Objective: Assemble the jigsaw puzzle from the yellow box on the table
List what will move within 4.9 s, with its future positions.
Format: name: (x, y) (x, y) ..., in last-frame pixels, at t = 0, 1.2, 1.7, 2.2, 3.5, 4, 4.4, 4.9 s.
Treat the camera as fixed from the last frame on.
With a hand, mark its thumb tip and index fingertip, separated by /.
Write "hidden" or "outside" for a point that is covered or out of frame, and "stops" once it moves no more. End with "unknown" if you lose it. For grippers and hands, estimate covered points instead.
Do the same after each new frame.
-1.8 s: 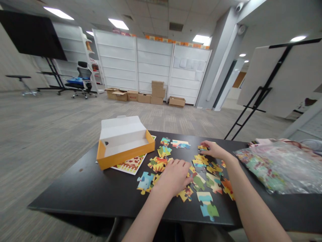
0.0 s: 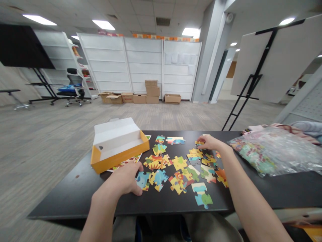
light blue puzzle piece with yellow-green edge: (142, 179) (185, 160) (189, 167) (185, 160) (186, 154) (182, 148) (179, 147) (186, 150)
blue puzzle piece with yellow tab: (160, 177) (162, 177) (157, 177) (154, 179) (163, 161) (165, 161) (165, 159) (170, 162)
left hand: (138, 193)/(141, 173) (159, 183)/(161, 171) (156, 193)/(155, 172) (156, 192)/(151, 175) (166, 164)/(166, 162) (168, 162)/(168, 160) (166, 160)/(168, 158) (172, 163)/(174, 162)
right hand: (199, 148)/(197, 143) (189, 157)/(184, 155) (193, 164)/(187, 161) (190, 158)/(185, 155) (185, 148)/(183, 149) (183, 143)/(184, 142) (182, 152)/(179, 143) (187, 154)/(187, 147)

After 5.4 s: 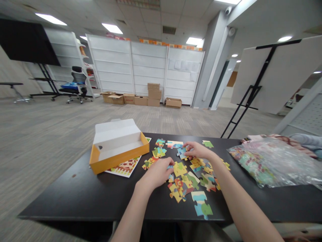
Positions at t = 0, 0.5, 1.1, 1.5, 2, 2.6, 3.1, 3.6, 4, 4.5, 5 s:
light blue puzzle piece with yellow-green edge: (182, 153) (186, 155) (185, 155) (185, 155) (186, 155) (192, 153) (191, 152) stops
blue puzzle piece with yellow tab: (171, 167) (169, 165) (169, 154) (167, 152) (175, 154) (181, 151) stops
left hand: (172, 168)/(174, 167) (166, 163)/(173, 160) (164, 156)/(167, 148) (163, 154)/(166, 148) (168, 157)/(176, 152) (181, 157)/(183, 150) stops
right hand: (182, 156)/(183, 149) (188, 159)/(188, 154) (186, 158)/(185, 153) (187, 158)/(187, 152) (186, 157)/(187, 152) (192, 156)/(191, 151) (191, 154)/(190, 150) (190, 152)/(187, 149) (186, 153)/(185, 149) (187, 152)/(185, 149) (203, 143)/(201, 144)

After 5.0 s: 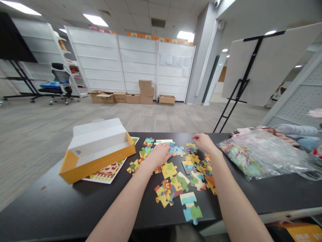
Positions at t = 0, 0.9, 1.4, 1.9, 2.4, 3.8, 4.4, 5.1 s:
joined cream, teal and green puzzle pieces: (190, 207) (190, 207) (195, 207) (198, 206) (144, 169) hidden (119, 185) (119, 185)
green, brown and yellow puzzle piece: hidden hidden hidden (162, 196) (162, 196) (162, 196) (161, 197) (146, 168)
left hand: (172, 154)/(171, 150) (185, 170)/(182, 168) (199, 228)/(194, 198) (202, 226)/(199, 197) (144, 174)/(145, 164) (145, 169)/(143, 161) (155, 207)/(158, 185) (143, 173)/(145, 160)
right hand: (193, 140)/(191, 140) (195, 153)/(198, 153) (199, 156)/(202, 156) (202, 170)/(202, 162) (199, 164)/(202, 162) (193, 175)/(190, 173) (189, 172)/(187, 169) (163, 180)/(161, 167)

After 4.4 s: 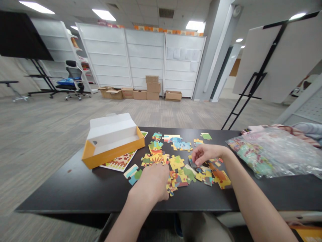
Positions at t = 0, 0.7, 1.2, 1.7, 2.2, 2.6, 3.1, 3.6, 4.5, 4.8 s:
yellow puzzle piece with red and blue stripes: (165, 159) (165, 159) (166, 155) (170, 155) (166, 160) (168, 145) (170, 145) stops
green, brown and yellow puzzle piece: (170, 186) (156, 159) hidden hidden hidden hidden hidden hidden hidden (144, 162)
left hand: (164, 195)/(166, 176) (153, 164)/(155, 152) (160, 159)/(163, 144) (168, 160)/(169, 147) (163, 167)/(165, 154) (164, 148)/(169, 141) (165, 148)/(170, 146) (169, 148)/(172, 146) (171, 146)/(172, 143) (176, 154)/(175, 150)
right hand: (197, 166)/(194, 164) (172, 171)/(169, 159) (180, 179)/(179, 170) (184, 153)/(186, 154) (184, 146)/(185, 148) (181, 149)/(179, 147) (181, 149)/(179, 147) (184, 148)/(181, 147) (203, 143)/(203, 143) (198, 146)/(199, 142)

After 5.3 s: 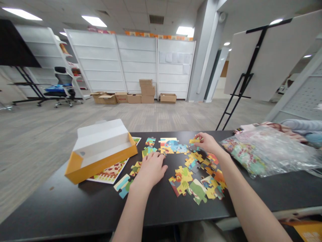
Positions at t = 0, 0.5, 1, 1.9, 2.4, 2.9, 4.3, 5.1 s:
yellow, teal and gray puzzle piece: (194, 143) (190, 140) (173, 153) (173, 154) (173, 152) (164, 166) (155, 162) (154, 161)
orange and yellow striped puzzle piece: (148, 175) (146, 178) (144, 177) (170, 177) (175, 177) (175, 177) (175, 177) (182, 176)
left hand: (165, 166)/(165, 160) (153, 174)/(151, 164) (145, 179)/(145, 166) (176, 177)/(169, 170) (179, 171)/(175, 165) (161, 171)/(163, 159) (149, 164)/(154, 157) (184, 180)/(181, 175)
right hand: (195, 144)/(195, 140) (190, 135)/(193, 134) (174, 149)/(175, 147) (175, 148)/(176, 145) (176, 149)/(176, 146) (167, 160)/(167, 158) (172, 166)/(173, 164) (201, 166)/(199, 156)

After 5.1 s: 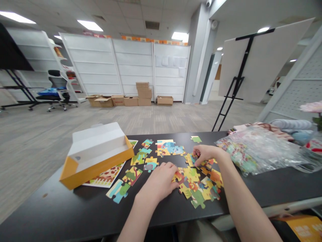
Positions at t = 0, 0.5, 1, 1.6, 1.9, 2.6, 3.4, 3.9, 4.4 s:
orange and yellow striped puzzle piece: (178, 177) (172, 176) (156, 185) (154, 188) (179, 194) stops
yellow and blue patterned puzzle piece: (191, 159) (192, 157) (192, 148) (197, 149) stops
yellow and green puzzle piece: hidden hidden hidden (186, 190) (184, 189) (166, 182) (171, 195) (171, 194) (137, 169)
yellow and gray puzzle piece: hidden hidden hidden hidden (212, 194) (212, 194) (210, 185) (211, 176) (177, 160)
left hand: (181, 181)/(178, 176) (170, 183)/(175, 171) (155, 198)/(161, 177) (156, 201)/(159, 180) (187, 196)/(181, 179) (167, 189)/(173, 171) (173, 209)/(176, 188) (170, 205)/(176, 187) (134, 175)/(134, 164)
right hand: (197, 167)/(196, 157) (193, 158)/(196, 153) (195, 147)/(197, 148) (201, 142)/(202, 144) (204, 145)/(205, 148) (203, 163)/(204, 164) (212, 192)/(206, 179) (210, 176)/(214, 179) (178, 163)/(176, 156)

